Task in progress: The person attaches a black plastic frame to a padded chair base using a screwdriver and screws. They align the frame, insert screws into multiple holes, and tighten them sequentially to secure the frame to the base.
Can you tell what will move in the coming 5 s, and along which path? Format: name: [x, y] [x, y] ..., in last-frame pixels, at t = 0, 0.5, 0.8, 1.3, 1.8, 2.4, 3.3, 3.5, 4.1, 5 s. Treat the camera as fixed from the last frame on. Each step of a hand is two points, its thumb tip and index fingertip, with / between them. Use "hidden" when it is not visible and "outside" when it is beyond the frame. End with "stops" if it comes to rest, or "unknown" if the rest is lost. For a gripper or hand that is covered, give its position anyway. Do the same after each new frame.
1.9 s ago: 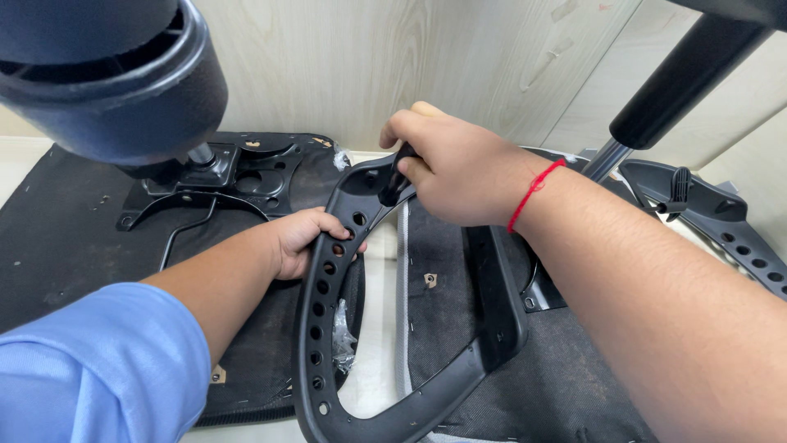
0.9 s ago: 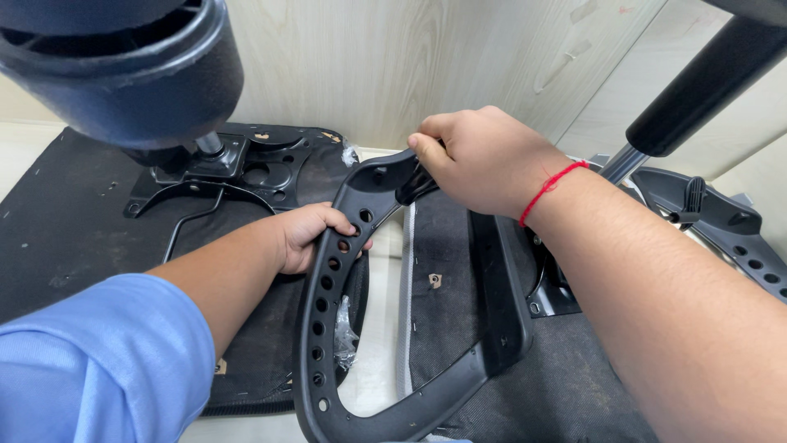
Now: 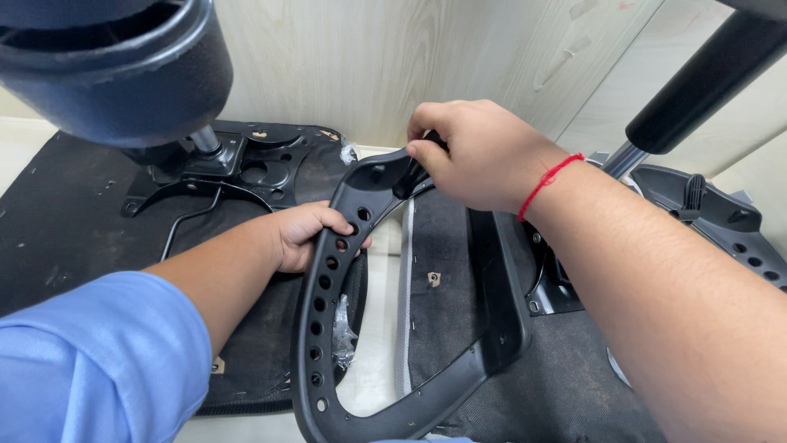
right hand: [422, 146]/[424, 143] [429, 146]/[432, 152] [425, 153]/[415, 145] [414, 158]/[409, 149] [426, 148]/[414, 140] [426, 159]/[409, 139] [407, 153]/[403, 144] [419, 148]/[421, 146] [413, 140]/[428, 139] [423, 154]/[425, 156]

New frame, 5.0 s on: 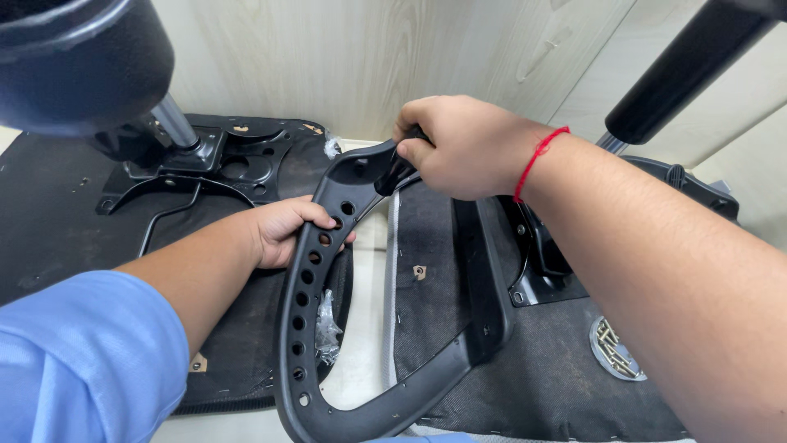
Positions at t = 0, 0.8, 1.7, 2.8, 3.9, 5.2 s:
black plastic armrest frame: [325, 251] [326, 251] [330, 242] [327, 221] [334, 219] [336, 222]
black-handled screwdriver: [392, 176] [403, 179] [520, 287] [520, 333] stops
left hand: [333, 224]/[347, 209] [335, 219]/[342, 206] [315, 274]/[322, 256] [322, 227]/[339, 208] [333, 226]/[340, 213] [327, 233]/[331, 221]
right hand: [403, 146]/[406, 148] [411, 141]/[433, 147] [516, 316]/[539, 314] [518, 279]/[494, 281] [483, 298]/[494, 261] [628, 368]/[624, 368]

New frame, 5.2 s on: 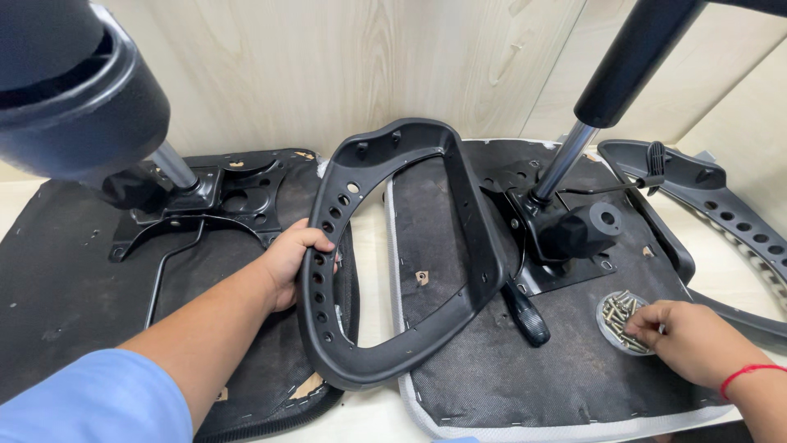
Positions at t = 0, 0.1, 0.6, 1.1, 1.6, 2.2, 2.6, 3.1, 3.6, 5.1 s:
black plastic armrest frame: [334, 234] [335, 234] [335, 232] [340, 231] [334, 235] [328, 222] [338, 221] stops
small metal screw: hidden hidden hidden [637, 304] [497, 277] [332, 246] stops
left hand: [328, 245]/[330, 233] [329, 245]/[331, 233] [329, 246]/[333, 232] [332, 245]/[336, 232] [327, 248]/[334, 232] [319, 232]/[325, 202] [330, 229]/[337, 200] [335, 230]/[343, 200] [338, 231]/[344, 206] [338, 233]/[345, 213]
right hand: [635, 332]/[632, 333] [641, 331]/[635, 331] [639, 337]/[632, 338] [638, 300]/[640, 305] [457, 260]/[454, 262] [335, 246]/[333, 244] [337, 246]/[351, 236] [337, 246]/[343, 244] [343, 247]/[344, 246] [512, 279]/[528, 273]

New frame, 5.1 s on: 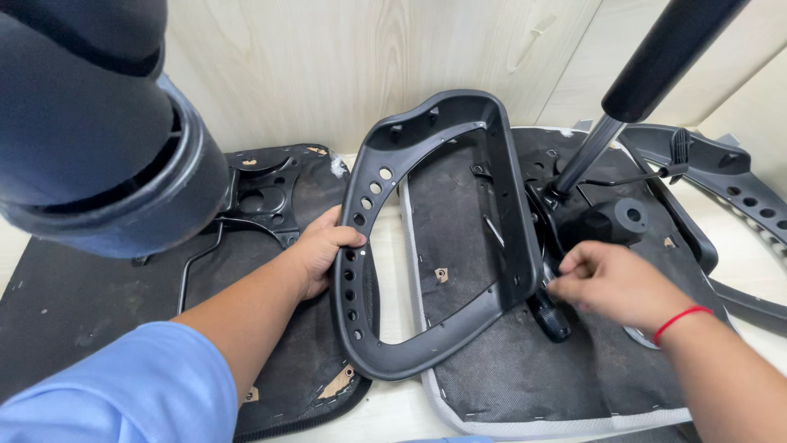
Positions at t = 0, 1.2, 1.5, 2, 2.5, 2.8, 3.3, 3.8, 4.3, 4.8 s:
black-handled screwdriver: [542, 306] [428, 213] [417, 216] [408, 218] [406, 219] [399, 221] [393, 194] [401, 187] stops
right hand: [546, 283]/[561, 275] [444, 201]/[455, 175] [432, 204]/[441, 181] [421, 206]/[429, 186] [423, 207]/[430, 185] [412, 216]/[426, 163] [414, 161]/[403, 106] [446, 146]/[438, 134] [430, 134]/[426, 118] [451, 152]/[445, 138]

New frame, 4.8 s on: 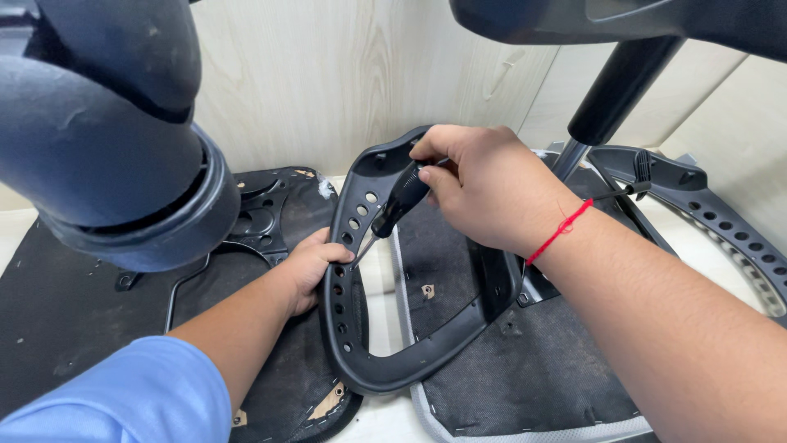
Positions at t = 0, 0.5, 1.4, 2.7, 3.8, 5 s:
right hand: [432, 180]/[427, 167] [419, 188]/[421, 178] [416, 189]/[426, 193] [391, 191]/[388, 185] [394, 187]/[379, 179] [403, 177]/[397, 170]

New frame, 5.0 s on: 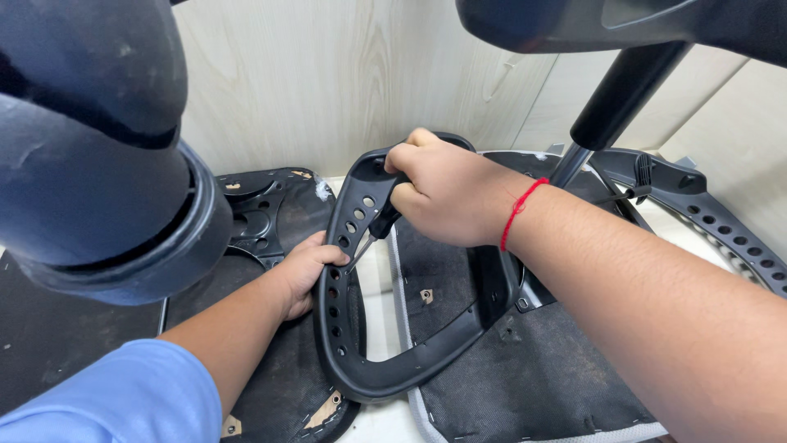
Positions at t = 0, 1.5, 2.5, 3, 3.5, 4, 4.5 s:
black-handled screwdriver: [385, 220] [371, 216] [383, 217] [373, 223] [435, 237] [525, 266] [532, 268]
left hand: [346, 257]/[352, 242] [345, 256]/[352, 240] [344, 257]/[349, 241] [345, 259]/[352, 240] [344, 259]/[347, 245] [349, 257]/[347, 237] [358, 239]/[363, 225]
right hand: [399, 183]/[393, 175] [378, 190]/[369, 179] [399, 207]/[392, 183] [373, 197]/[396, 193] [455, 203]/[466, 230] [551, 304]/[536, 294] [499, 318]/[511, 304]

